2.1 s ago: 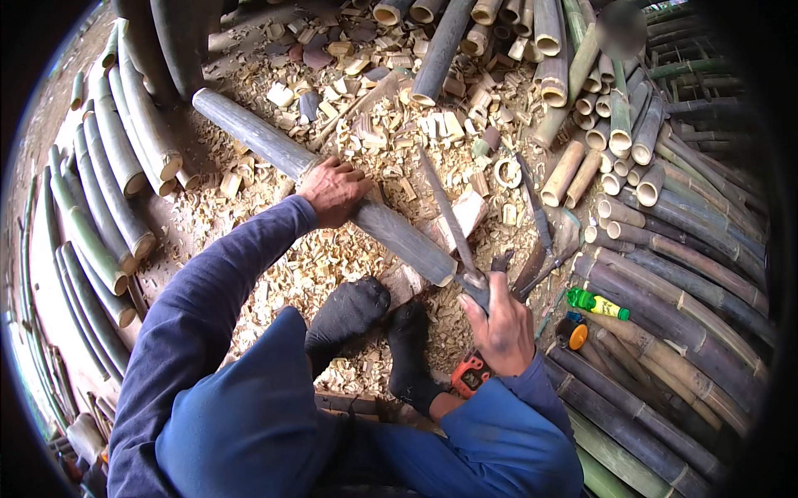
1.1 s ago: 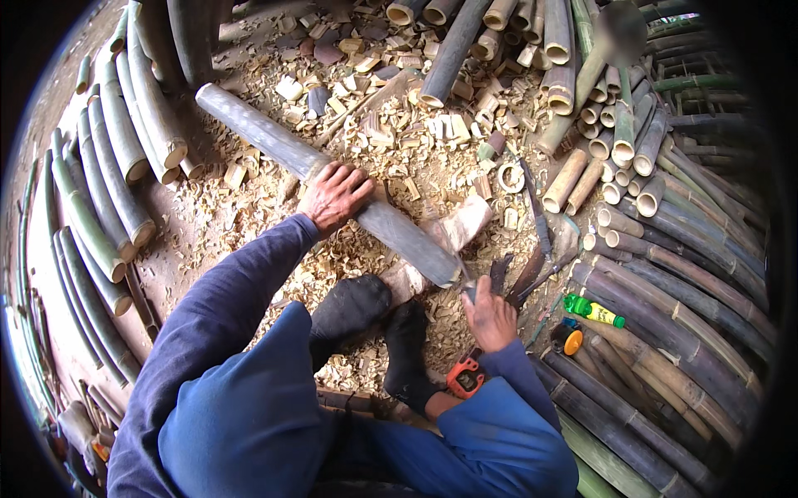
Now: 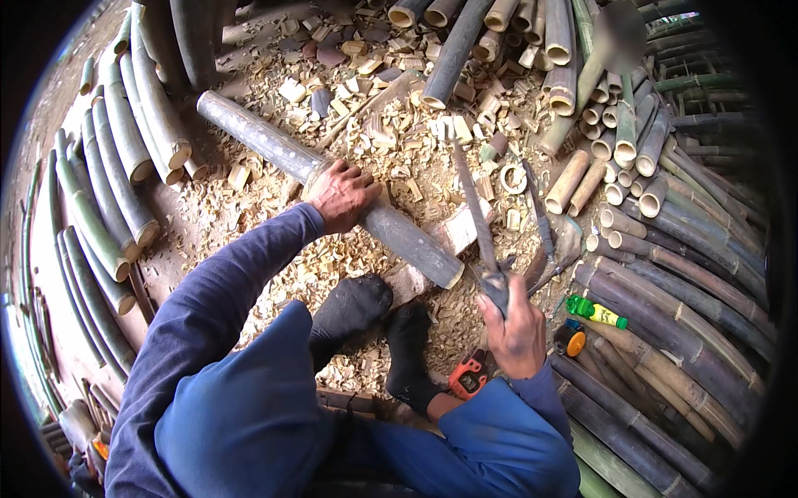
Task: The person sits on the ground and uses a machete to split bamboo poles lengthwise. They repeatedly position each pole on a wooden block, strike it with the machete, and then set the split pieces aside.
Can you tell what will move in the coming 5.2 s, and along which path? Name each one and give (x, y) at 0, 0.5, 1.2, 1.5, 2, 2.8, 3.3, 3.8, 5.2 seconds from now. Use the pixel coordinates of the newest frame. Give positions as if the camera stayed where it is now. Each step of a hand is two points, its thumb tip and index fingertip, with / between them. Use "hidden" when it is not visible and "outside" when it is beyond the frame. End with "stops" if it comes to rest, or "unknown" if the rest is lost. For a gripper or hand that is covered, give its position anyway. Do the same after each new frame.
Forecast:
machete: (483, 234) (503, 260) (498, 265) (467, 231) (485, 238) (501, 247) (547, 275) (519, 264) (464, 180)
dark gray bamboo pole: (327, 181) (331, 180) (324, 179) (323, 178) (317, 181) (317, 183) (391, 167) (425, 186) (452, 199)
left hand: (368, 207)/(376, 193) (362, 207)/(373, 192) (346, 212)/(365, 192) (347, 208)/(365, 194) (356, 209)/(366, 191) (321, 211)/(349, 184) (413, 185)/(414, 143) (307, 246)/(295, 208) (342, 296)/(325, 264)
right hand: (486, 302)/(502, 290) (476, 302)/(493, 292) (478, 307)/(494, 290) (474, 303)/(493, 281) (476, 300)/(492, 283) (491, 297)/(513, 276) (514, 295)/(524, 287) (517, 287)/(502, 287) (461, 221)/(473, 221)

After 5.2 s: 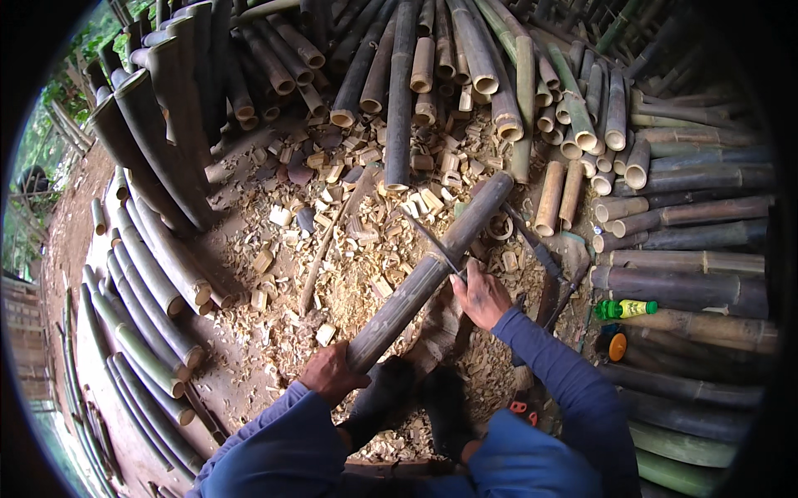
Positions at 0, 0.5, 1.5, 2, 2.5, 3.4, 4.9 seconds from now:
machete: (436, 247) (462, 240) (440, 271) (410, 292) (468, 230) (462, 241) (440, 255)
left hand: (366, 381)/(345, 359) (366, 383)/(349, 362) (364, 375)/(359, 361) (354, 373)/(353, 372) (346, 381)/(359, 371) (364, 383)/(348, 359) (370, 394)/(352, 364)
right hand: (446, 284)/(460, 278) (459, 274)/(473, 274) (453, 283)/(468, 277) (446, 292)/(460, 282) (478, 261)/(491, 260) (458, 275)/(472, 272) (454, 287)/(471, 281)

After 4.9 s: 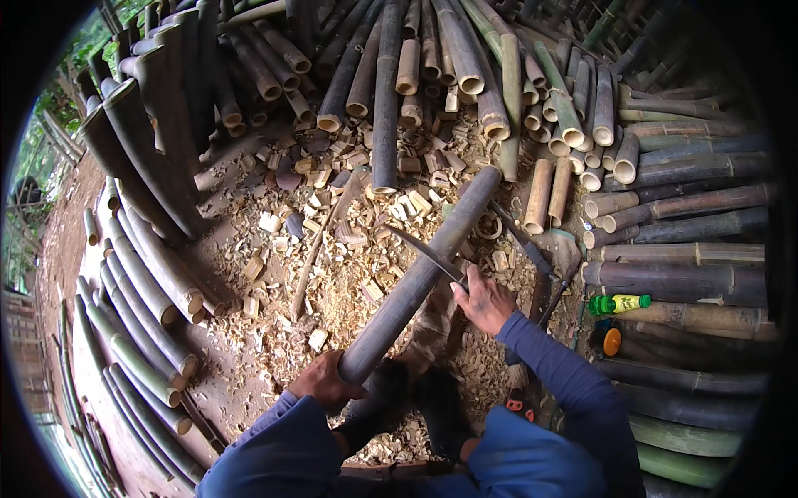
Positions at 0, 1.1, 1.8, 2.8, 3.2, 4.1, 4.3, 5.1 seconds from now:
machete: (433, 255) (442, 263) (434, 263) (497, 299) (483, 319) (481, 305) (484, 307) (461, 318)
dark gray bamboo pole: (425, 268) (421, 273) (418, 270) (416, 265) (396, 281) (228, 238) stops
left hand: (366, 396)/(347, 367) (353, 394)/(335, 358) (348, 388)/(330, 364) (361, 342)/(335, 298) (356, 356)/(340, 333) (406, 381)/(403, 352) (390, 369)/(386, 336) (244, 260)/(225, 234)
right hand: (447, 287)/(465, 281) (458, 286)/(474, 280) (449, 282)/(467, 278) (493, 312)/(490, 317) (486, 334)/(495, 327) (473, 341)/(491, 331) (471, 348)/(495, 333) (409, 174)/(424, 164)

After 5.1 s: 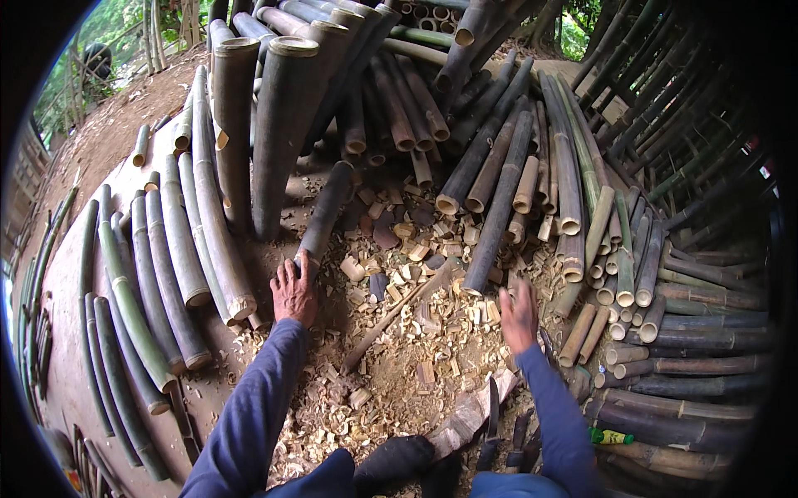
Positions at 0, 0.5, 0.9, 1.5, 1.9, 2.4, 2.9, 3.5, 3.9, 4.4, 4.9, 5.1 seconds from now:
machete: (493, 420) (493, 420) (493, 420) (493, 420) (493, 420) (493, 420) (493, 420) (493, 420) (490, 420) (490, 419) (484, 421) (529, 414)
reddish-brown bamboo pole: (390, 103) (390, 103) (390, 103) (390, 103) (390, 108) (402, 109) (397, 214) (397, 220) (386, 228) (404, 221) stops
gray-brown bamboo pole: (407, 102) (407, 102) (407, 102) (407, 102) (407, 102) (407, 102) (418, 182) (432, 200) (432, 200) (426, 204) (486, 271) (489, 305)
left hand: (307, 286)/(301, 252) (310, 287)/(297, 251) (317, 286)/(295, 249) (321, 288)/(298, 258) (315, 293)/(291, 261) (323, 291)/(298, 260) (315, 284)/(297, 254) (338, 276)/(323, 251) (396, 249)/(379, 246) (432, 244)/(398, 222) (475, 257)/(473, 257) (476, 300)/(474, 300)
right hand: (504, 290)/(516, 283) (473, 251)/(490, 251) (490, 248)/(504, 246) (411, 157)/(424, 144) (405, 128)/(413, 143) (410, 136)/(417, 139) (415, 327)/(428, 317) (540, 437)/(545, 420) (483, 449)/(495, 440) (476, 448)/(498, 434) (487, 451)/(499, 439) (502, 449)/(516, 441)

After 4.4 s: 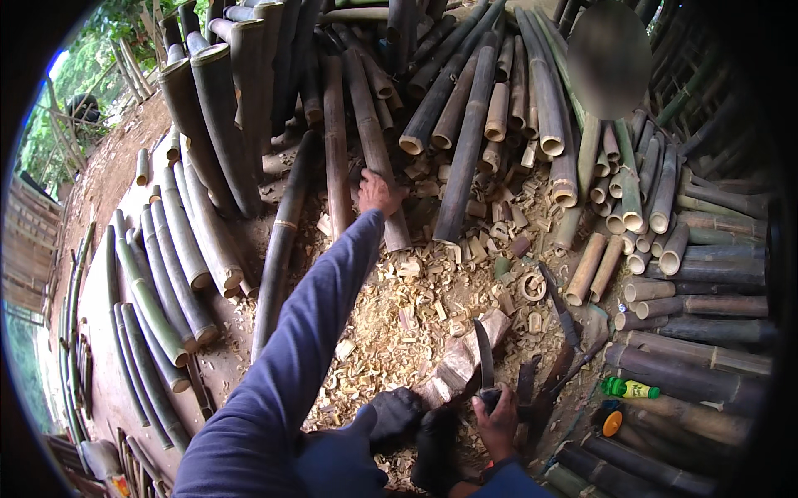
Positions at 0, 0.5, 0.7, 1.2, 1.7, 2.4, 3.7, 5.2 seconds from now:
machete: (486, 367) (481, 371) (531, 361) (549, 377) (503, 373) (482, 362) stops
gray-brown bamboo pole: (373, 149) (406, 193) (409, 226) (367, 303) (373, 304) (362, 306) (376, 295) (369, 300)
left hand: (404, 191)/(368, 176) (425, 189)/(430, 192) (430, 232)/(437, 235) (380, 310)/(379, 305) (396, 347)/(412, 313) (378, 314)/(385, 308) (394, 306)/(403, 296) (387, 309)/(395, 301)
right hand: (476, 401)/(501, 385) (489, 404)/(505, 391) (504, 402)/(524, 393) (529, 403)/(539, 397) (497, 410)/(510, 396) (484, 404)/(500, 394) (487, 401)/(501, 397) (489, 400)/(502, 386)

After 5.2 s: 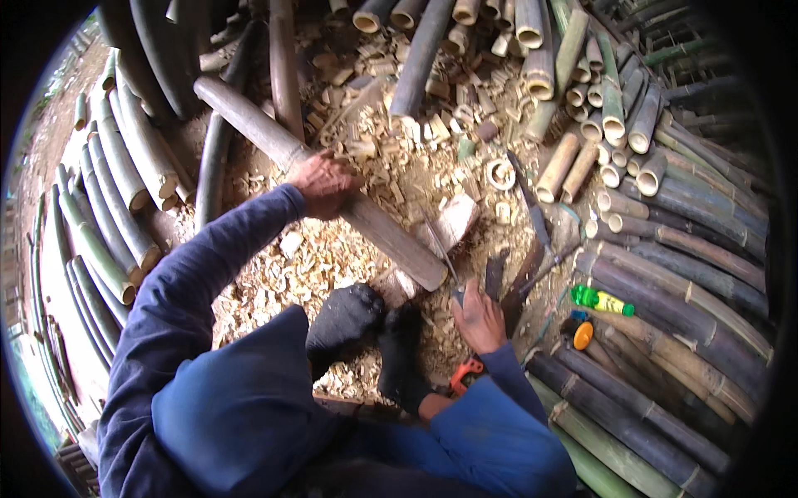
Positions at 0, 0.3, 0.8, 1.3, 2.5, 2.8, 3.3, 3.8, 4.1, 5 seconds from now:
machete: (445, 258) (455, 279) (444, 253) (452, 242) (446, 245) (447, 258) (448, 242) (446, 233) (440, 236) (455, 236)
gray-brown bamboo pole: (317, 177) (323, 176) (317, 177) (325, 177) (322, 177) (320, 180) (321, 178) (310, 180) (312, 180) (304, 187)
left hand: (340, 195)/(349, 185) (348, 201)/(360, 187) (341, 206)/(356, 185) (357, 200)/(361, 191) (354, 202)/(364, 187) (347, 224)/(364, 190) (353, 211)/(364, 196) (346, 207)/(351, 195) (352, 206)/(358, 193) (334, 222)/(350, 199)

